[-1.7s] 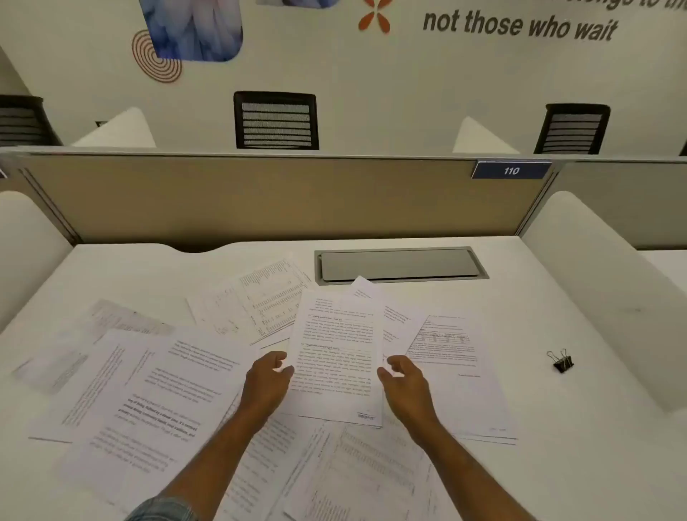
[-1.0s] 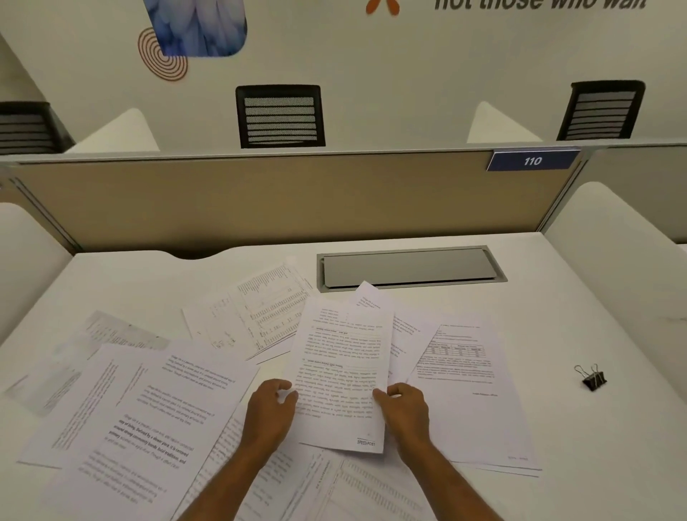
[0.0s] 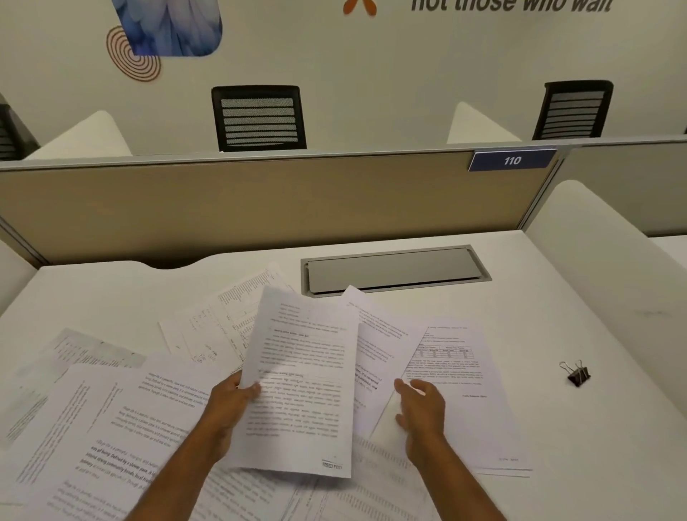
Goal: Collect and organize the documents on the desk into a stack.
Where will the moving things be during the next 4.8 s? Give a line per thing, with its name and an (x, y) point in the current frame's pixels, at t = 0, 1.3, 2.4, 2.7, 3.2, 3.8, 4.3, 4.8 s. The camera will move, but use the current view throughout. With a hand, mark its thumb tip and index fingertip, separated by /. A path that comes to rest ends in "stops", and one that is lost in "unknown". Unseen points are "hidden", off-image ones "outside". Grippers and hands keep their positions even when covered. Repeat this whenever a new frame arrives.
printed text sheet with logo: (301, 381) (358, 364) (354, 404) (342, 394) (359, 396) (390, 407) (356, 407) (289, 445)
sheet with small table: (464, 392) (464, 392) (464, 392) (454, 387) (458, 391) (457, 360) hidden hidden
left hand: (261, 385)/(260, 371) (322, 368)/(326, 358) (320, 400)/(322, 387) (310, 399)/(312, 386) (329, 399)/(333, 385) (356, 409)/(355, 389) (326, 429)/(331, 405) (269, 483)/(268, 450)
right hand: (396, 381)/(409, 380) (403, 366)/(394, 352) (457, 408)/(495, 389) (458, 419)/(503, 398) (492, 405)/(500, 395) (464, 403)/(459, 395) (454, 408)/(438, 425) outside/(428, 468)

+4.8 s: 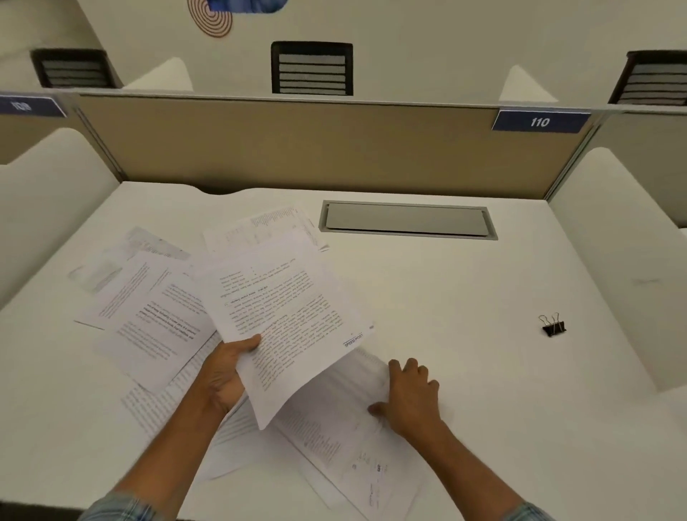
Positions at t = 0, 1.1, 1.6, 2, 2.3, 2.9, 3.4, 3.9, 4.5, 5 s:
printed text sheet with logo: (281, 320) (274, 384) (249, 369) (220, 347) (228, 350) (295, 395) (285, 404) (257, 403) (230, 392) (165, 327)
faintly printed spreadsheet page: (346, 430) (375, 376) hidden hidden hidden hidden hidden hidden hidden hidden
sheet with dense text: hidden outside outside outside (226, 511) outside hidden hidden hidden hidden
left hand: (261, 339)/(265, 323) (244, 390)/(256, 365) (221, 384)/(223, 357) (197, 370)/(200, 350) (205, 374)/(211, 353) (258, 404)/(269, 381) (248, 397)/(250, 366) (224, 388)/(238, 367) (203, 378)/(221, 362) (131, 336)/(148, 319)
right hand: (368, 404)/(391, 368) (336, 378)/(336, 376) (355, 391)/(374, 379) (342, 425)/(380, 379) (345, 422)/(377, 382) (364, 393)/(362, 379) (345, 380)/(339, 379) (295, 406)/(301, 384) (250, 395)/(256, 380) (236, 321)/(241, 334)

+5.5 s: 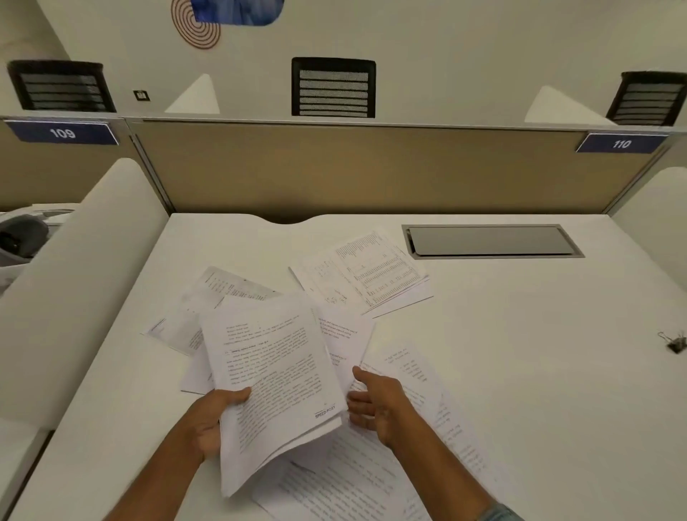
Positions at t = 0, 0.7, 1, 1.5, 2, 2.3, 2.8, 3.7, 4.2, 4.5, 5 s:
printed text sheet with logo: (274, 381) (279, 388) (287, 388) (335, 395) (324, 399) (244, 396) (305, 399) (336, 401) (251, 414) (246, 419) (259, 422)
sheet with bold paragraph: (343, 338) (350, 350) (364, 368) hidden hidden hidden hidden hidden hidden hidden hidden
sheet with bold paragraph: hidden hidden hidden (248, 394) (399, 402) (362, 377) (402, 359) hidden hidden hidden hidden
sheet with dense text and logo: (343, 473) (343, 473) (343, 473) (343, 473) (343, 473) (343, 473) (343, 473) (343, 473) (343, 473) (384, 446) (416, 443)
left hand: (252, 396)/(257, 383) (249, 398)/(249, 373) (256, 384)/(259, 365) (304, 388)/(302, 374) (284, 397)/(283, 376) (222, 403)/(232, 375) (272, 413)/(272, 392) (309, 413)/(311, 394) (221, 431)/(229, 404) (224, 437)/(236, 411) (237, 440)/(251, 416)
right hand: (350, 371)/(353, 383) (363, 389)/(351, 373) (362, 392)/(351, 380) (393, 364)/(383, 369) (399, 386)/(388, 398) (406, 404)/(406, 378) (405, 440)/(407, 414) (400, 457)/(399, 441) (390, 428)/(423, 373) (393, 425)/(418, 375) (443, 399)/(445, 390)

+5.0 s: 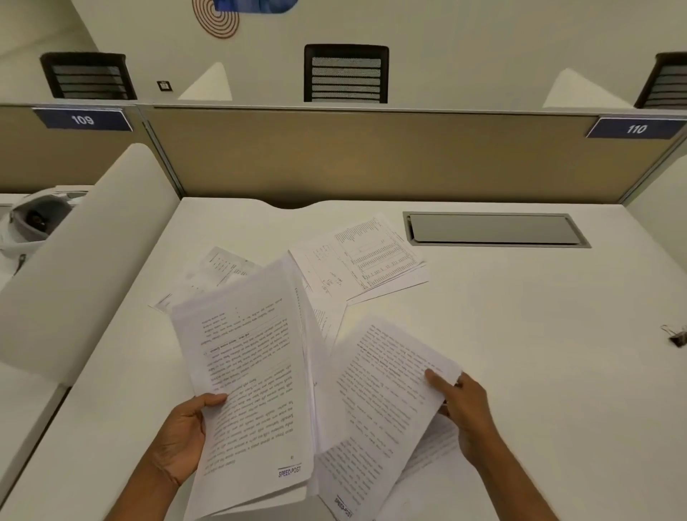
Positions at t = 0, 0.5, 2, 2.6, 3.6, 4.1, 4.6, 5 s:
printed text sheet with logo: (249, 389) (325, 398) (301, 396) (324, 413) (246, 360) (150, 332) (167, 336) (186, 334)
sheet with a few text lines: (214, 323) (214, 323) (214, 323) (214, 323) (214, 323) (214, 323) (203, 272) (210, 258)
sheet with dense text and logo: (381, 408) (441, 399) hidden hidden hidden hidden hidden hidden
sheet with printed paragraphs: (429, 457) (429, 457) (418, 419) (434, 403) hidden hidden hidden hidden
left hand: (227, 402)/(242, 384) (289, 398)/(298, 376) (273, 406)/(272, 381) (285, 414)/(294, 392) (215, 376)/(218, 354) (133, 349)/(133, 333) (149, 353)/(153, 338) (160, 347)/(173, 335)
right hand: (424, 377)/(427, 369) (443, 376)/(439, 368) (430, 414)/(439, 407) (413, 384)/(405, 376) (329, 333)/(321, 340) (250, 312)/(270, 280) (261, 304)/(269, 298) (278, 317)/(276, 310)

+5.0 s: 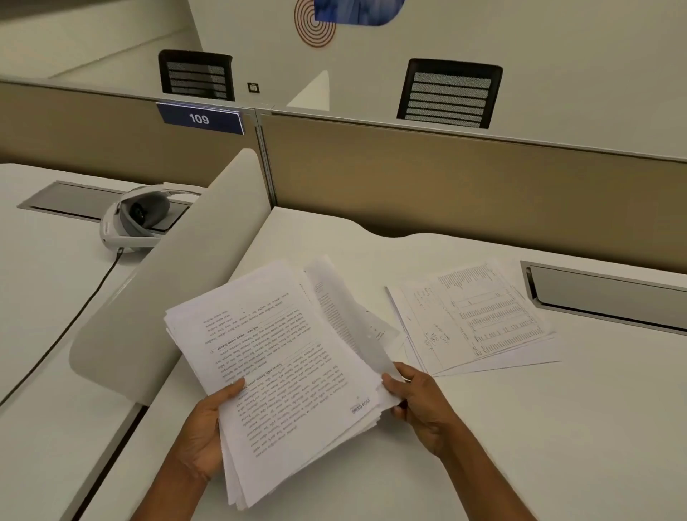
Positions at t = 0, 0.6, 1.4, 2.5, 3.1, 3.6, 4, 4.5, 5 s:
printed text sheet with logo: (274, 374) (277, 373) (272, 372) (412, 423) (408, 399) (382, 365) (381, 352) (384, 338) (394, 339)
grey photocopied form: (378, 328) (378, 328) (368, 309) hidden hidden hidden hidden hidden hidden
form with table and handwriting: (468, 316) (468, 316) (468, 316) (468, 316) (468, 316) (468, 316) (468, 316) (469, 314) (483, 305)
left hand: (247, 387)/(259, 372) (250, 381)/(257, 362) (247, 371)/(247, 345) (372, 432)/(372, 400) (371, 415)/(370, 383) (367, 372)/(364, 343) (363, 366)/(362, 335) (368, 360)/(364, 330) (375, 361)/(371, 327)
right hand: (381, 377)/(376, 365) (368, 344)/(384, 316) (399, 337)/(394, 335) (504, 447)/(481, 422) (478, 386)/(462, 372) (505, 348)/(515, 349) (510, 336)/(552, 332) (511, 329)/(541, 322) (531, 319)/(541, 318)

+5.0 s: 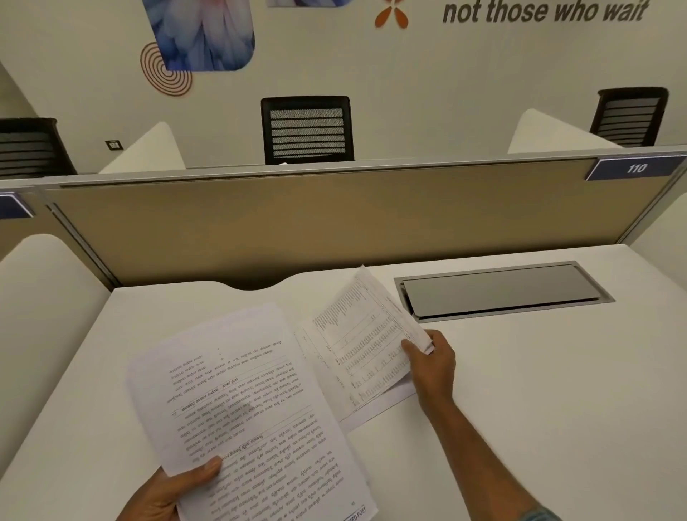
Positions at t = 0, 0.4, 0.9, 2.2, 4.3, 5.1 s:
printed text sheet with logo: (252, 430) (276, 444) (296, 494) outside (190, 483) outside
form with table and handwriting: (360, 342) (383, 373) (411, 442) hidden hidden hidden
blank white sheet: (386, 402) (386, 402) (386, 402) (386, 402) (345, 365) (431, 456)
left hand: (222, 477)/(225, 423) (239, 518)/(250, 437) outside/(267, 493) outside/(275, 511) (144, 499)/(147, 465) outside/(256, 480)
right hand: (405, 344)/(414, 339) (410, 374)/(405, 362) (434, 413)/(438, 405) (382, 465)/(367, 456) (401, 387)/(410, 380) (452, 408)/(438, 396)

